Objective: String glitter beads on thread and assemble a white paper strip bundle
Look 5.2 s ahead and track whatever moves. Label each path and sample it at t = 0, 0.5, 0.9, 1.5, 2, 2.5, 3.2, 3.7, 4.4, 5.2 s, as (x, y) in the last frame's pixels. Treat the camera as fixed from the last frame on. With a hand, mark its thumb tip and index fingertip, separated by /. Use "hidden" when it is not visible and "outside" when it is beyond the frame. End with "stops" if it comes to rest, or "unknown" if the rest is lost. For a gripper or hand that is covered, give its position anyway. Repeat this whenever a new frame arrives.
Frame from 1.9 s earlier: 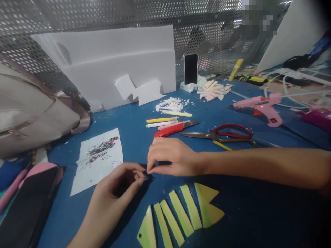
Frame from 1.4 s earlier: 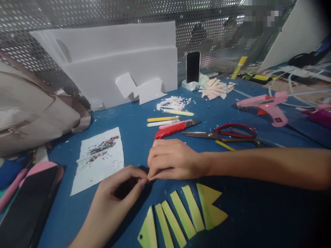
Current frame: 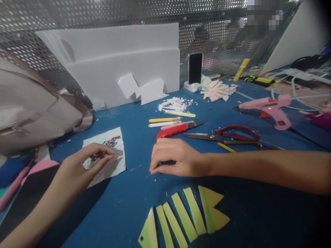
thin clear thread: (151, 174) (151, 175) (151, 174) (149, 179) (149, 180) (149, 181) (149, 180) (149, 174) (151, 165) (151, 178)
left hand: (114, 158)/(112, 156) (120, 161)/(121, 162) (118, 158)/(116, 162) (143, 181)/(141, 178) (145, 183)/(142, 179) (144, 182)/(143, 179) (145, 182)/(144, 179) (146, 182)/(147, 176) (147, 170)/(148, 174) (145, 179)/(142, 178)
right hand: (152, 173)/(155, 174) (153, 173)/(155, 175) (153, 173)/(155, 175) (153, 177)/(155, 176) (153, 178)/(154, 176) (153, 178)/(154, 176) (153, 176)/(154, 174) (153, 170)/(154, 172) (157, 161)/(158, 165) (156, 173)/(158, 175)

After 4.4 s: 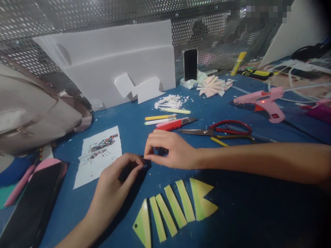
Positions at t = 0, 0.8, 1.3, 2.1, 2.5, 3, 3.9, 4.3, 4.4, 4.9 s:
thin clear thread: (144, 160) (144, 171) (144, 172) (144, 171) (145, 171) (145, 171) (145, 171) (145, 171) (144, 171) (144, 175)
left hand: (140, 165)/(142, 168) (138, 173)/(136, 171) (139, 174)/(135, 172) (139, 174)/(136, 171) (138, 174)/(135, 171) (137, 174)/(134, 171) (136, 174)/(134, 171) (136, 174)/(133, 171) (136, 174)/(133, 171) (139, 177)/(136, 172)
right hand: (149, 156)/(150, 160) (148, 166)/(151, 168) (148, 166)/(150, 168) (148, 166)/(150, 168) (148, 166)/(150, 168) (149, 167)/(150, 168) (148, 167)/(151, 168) (149, 167)/(152, 168) (148, 167)/(152, 168) (147, 174)/(148, 170)

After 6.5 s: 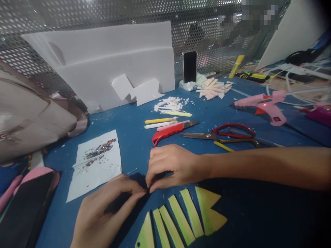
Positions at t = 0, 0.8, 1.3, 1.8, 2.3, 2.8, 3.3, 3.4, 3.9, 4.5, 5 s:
white tissue with glitter beads: (96, 162) (98, 159) (103, 161) (111, 168) (108, 174) (108, 172) (103, 164) (101, 162) stops
thin clear thread: (148, 191) (147, 181) (147, 179) (147, 178) (147, 179) (147, 179) (147, 179) (147, 180) (147, 173) stops
left hand: (138, 191)/(139, 197) (116, 163)/(117, 166) (118, 167)/(117, 168) (119, 171)/(121, 169) (92, 147)/(91, 146) (101, 144)/(100, 140) (98, 131)/(96, 128) (99, 132)/(95, 131) (112, 137)/(112, 137) (142, 177)/(140, 173) (139, 179)/(136, 171)
right hand: (150, 194)/(151, 188) (149, 180)/(150, 182) (149, 178)/(150, 180) (149, 179)/(150, 179) (149, 179)/(150, 180) (150, 180)/(151, 180) (150, 180)/(152, 181) (150, 180)/(151, 181) (150, 173)/(151, 173) (151, 169)/(150, 173) (153, 169)/(153, 172)

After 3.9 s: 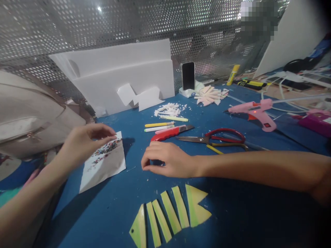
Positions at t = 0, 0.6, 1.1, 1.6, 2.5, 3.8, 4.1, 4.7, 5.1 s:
thin clear thread: (143, 169) (143, 170) (144, 170) (144, 170) (144, 172) (142, 177) (145, 166) (149, 152) (141, 173)
left hand: (115, 138)/(115, 138) (139, 173)/(137, 170) (136, 175)/(134, 168) (136, 176)/(133, 164) (137, 175)/(134, 164) (138, 175)/(138, 165) (136, 175)/(137, 167) (136, 179)/(141, 176) (136, 175)/(138, 176)
right hand: (145, 169)/(146, 170) (146, 166)/(146, 170) (147, 166)/(149, 169) (148, 167)/(148, 169) (148, 166)/(147, 169) (144, 177)/(143, 174) (148, 165)/(147, 169) (152, 152)/(152, 152) (143, 176)/(140, 171)

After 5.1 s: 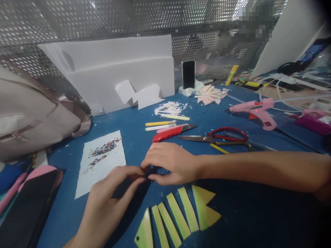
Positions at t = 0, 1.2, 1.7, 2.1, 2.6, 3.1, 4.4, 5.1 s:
thin clear thread: (146, 175) (146, 166) (146, 166) (146, 167) (147, 165) (146, 162) (149, 166) (149, 166)
left hand: (141, 176)/(143, 178) (121, 129)/(121, 129) (122, 111)/(120, 108) unknown
right hand: (149, 178)/(145, 172) (149, 163)/(147, 167) (150, 165)/(147, 168) (150, 166)/(148, 169) (151, 164)/(149, 166) (153, 162)/(152, 164) (155, 163)/(158, 166) (155, 164)/(157, 166)

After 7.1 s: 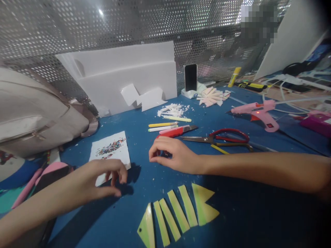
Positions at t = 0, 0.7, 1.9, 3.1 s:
thin clear thread: (150, 161) (150, 162) (150, 171) (149, 170)
left hand: (122, 189)/(123, 185) (122, 190)/(114, 199) (141, 176)/(139, 172) (141, 176)/(138, 170)
right hand: (151, 160)/(153, 161) (151, 162)/(153, 163) (153, 169)/(155, 170) (153, 167)/(155, 170)

